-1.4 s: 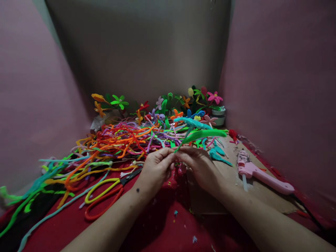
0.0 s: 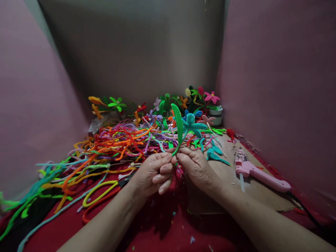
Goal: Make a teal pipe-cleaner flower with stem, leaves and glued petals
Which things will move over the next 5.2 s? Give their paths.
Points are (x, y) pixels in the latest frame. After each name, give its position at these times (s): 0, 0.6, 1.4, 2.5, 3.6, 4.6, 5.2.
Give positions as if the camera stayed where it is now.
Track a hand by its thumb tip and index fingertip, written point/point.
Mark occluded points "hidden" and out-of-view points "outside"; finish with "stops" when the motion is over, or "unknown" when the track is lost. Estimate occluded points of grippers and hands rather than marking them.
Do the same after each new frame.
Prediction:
teal pipe-cleaner flower with green stem and leaf: (185, 129) (188, 129) (183, 131) (188, 132) stops
left hand: (173, 157)/(175, 162) (179, 159)/(176, 171) (176, 159)/(181, 161) (175, 158)/(179, 164) (176, 156)/(174, 166) (179, 161)/(180, 159) (177, 159)/(177, 166)
right hand: (177, 154)/(166, 156) (178, 150)/(176, 157) (174, 155)/(174, 166) (177, 156)/(180, 165) (175, 155)/(181, 165) (178, 152)/(179, 154) (176, 153)/(179, 158)

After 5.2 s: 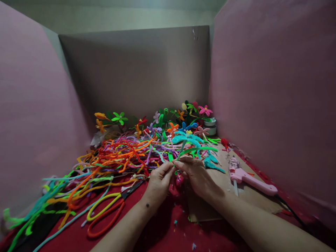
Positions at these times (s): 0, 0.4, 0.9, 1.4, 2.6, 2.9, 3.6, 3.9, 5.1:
teal pipe-cleaner flower with green stem and leaf: (186, 143) (187, 144) (185, 142) (177, 138) (178, 139) (179, 139) (179, 139) (187, 146) (201, 164)
left hand: (177, 169)/(177, 176) (178, 170)/(179, 174) (176, 166)/(174, 174) (173, 168)/(174, 174) (174, 167)/(173, 171) (175, 166)/(173, 173) (173, 164)/(172, 171) (172, 168)/(174, 171) (183, 182)/(183, 187)
right hand: (176, 163)/(178, 167) (177, 163)/(178, 166) (176, 166)/(176, 164) (175, 166)/(174, 165) (174, 168)/(173, 163) (177, 165)/(176, 161) (176, 164)/(175, 162) (174, 167)/(178, 175) (187, 181)/(188, 184)

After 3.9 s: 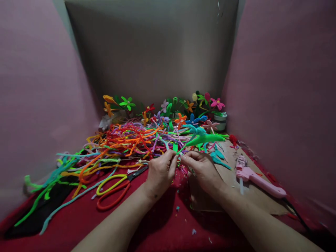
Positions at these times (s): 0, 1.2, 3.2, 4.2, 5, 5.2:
teal pipe-cleaner flower with green stem and leaf: (196, 138) (208, 157) (206, 160) (207, 160) (205, 163) (205, 162)
red and yellow handled scissors: (119, 186) (119, 186) hidden (172, 210) (159, 210) (151, 200)
left hand: (178, 158)/(180, 161) (187, 172)/(187, 177) unknown
right hand: (182, 157)/(185, 165) (193, 172)/(193, 175) (193, 173)/(192, 180) (194, 176)/(194, 183) (195, 173)/(194, 180) (195, 172)/(194, 181)

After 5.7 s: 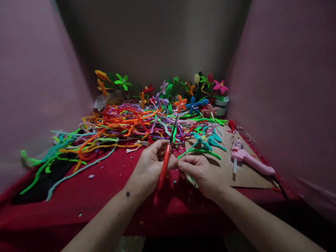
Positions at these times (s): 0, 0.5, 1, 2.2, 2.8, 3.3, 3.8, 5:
red and yellow handled scissors: (167, 155) (145, 145) (127, 134) (117, 118) (110, 134) (118, 177) (152, 215) hidden
small white tape roll: (192, 180) (188, 175) (183, 178) (190, 183) hidden hidden (190, 176) (195, 198)
cut strip of tape: hidden hidden hidden hidden hidden hidden (158, 167) (163, 198)
left hand: (184, 160)/(174, 146) (164, 146)/(154, 136) (150, 134)/(141, 130) (148, 120)/(137, 107) (136, 135)/(125, 129) (145, 169)/(138, 177) (169, 214)/(167, 228) unknown
right hand: (177, 162)/(180, 173) (182, 179)/(176, 168) (183, 179)/(179, 166) (183, 180)/(176, 174) (180, 167)/(180, 174) (176, 164)/(180, 177) (180, 159)/(180, 178) (178, 185)/(183, 208)

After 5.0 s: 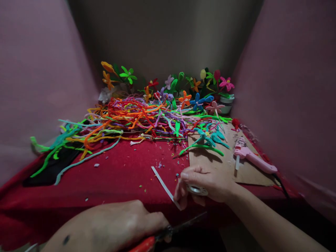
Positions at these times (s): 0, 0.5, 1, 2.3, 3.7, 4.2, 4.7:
teal pipe-cleaner flower with green stem and leaf: (203, 141) (203, 141) (203, 141) (204, 140) (210, 129) stops
red and yellow handled scissors: hidden (136, 151) (123, 154) stops
small white tape roll: (197, 189) (204, 173) (206, 169) hidden (203, 159) hidden hidden
cut strip of tape: (165, 187) (165, 187) (139, 229) hidden hidden hidden hidden
right hand: (181, 176)/(185, 198) (193, 158)/(191, 173) (196, 155)/(191, 167) (190, 157)/(190, 161) (195, 147)/(195, 153) (193, 145)/(194, 152) (193, 144)/(193, 146)

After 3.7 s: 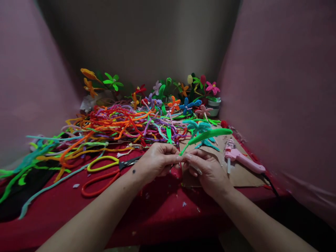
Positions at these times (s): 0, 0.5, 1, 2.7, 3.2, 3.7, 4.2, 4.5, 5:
teal pipe-cleaner flower with green stem and leaf: (200, 134) (200, 138) (200, 136) (190, 114) (182, 108) (181, 110) (182, 113) stops
left hand: (186, 157)/(181, 161) (179, 159)/(180, 162) (180, 158)/(182, 163) (169, 135)/(171, 134) (172, 135)/(173, 136) (166, 136)/(168, 139) (170, 138)/(171, 141) (168, 141)/(172, 140) (167, 137)/(167, 142)
right hand: (186, 155)/(186, 162) (184, 153)/(186, 161) (184, 152)/(184, 154) unknown

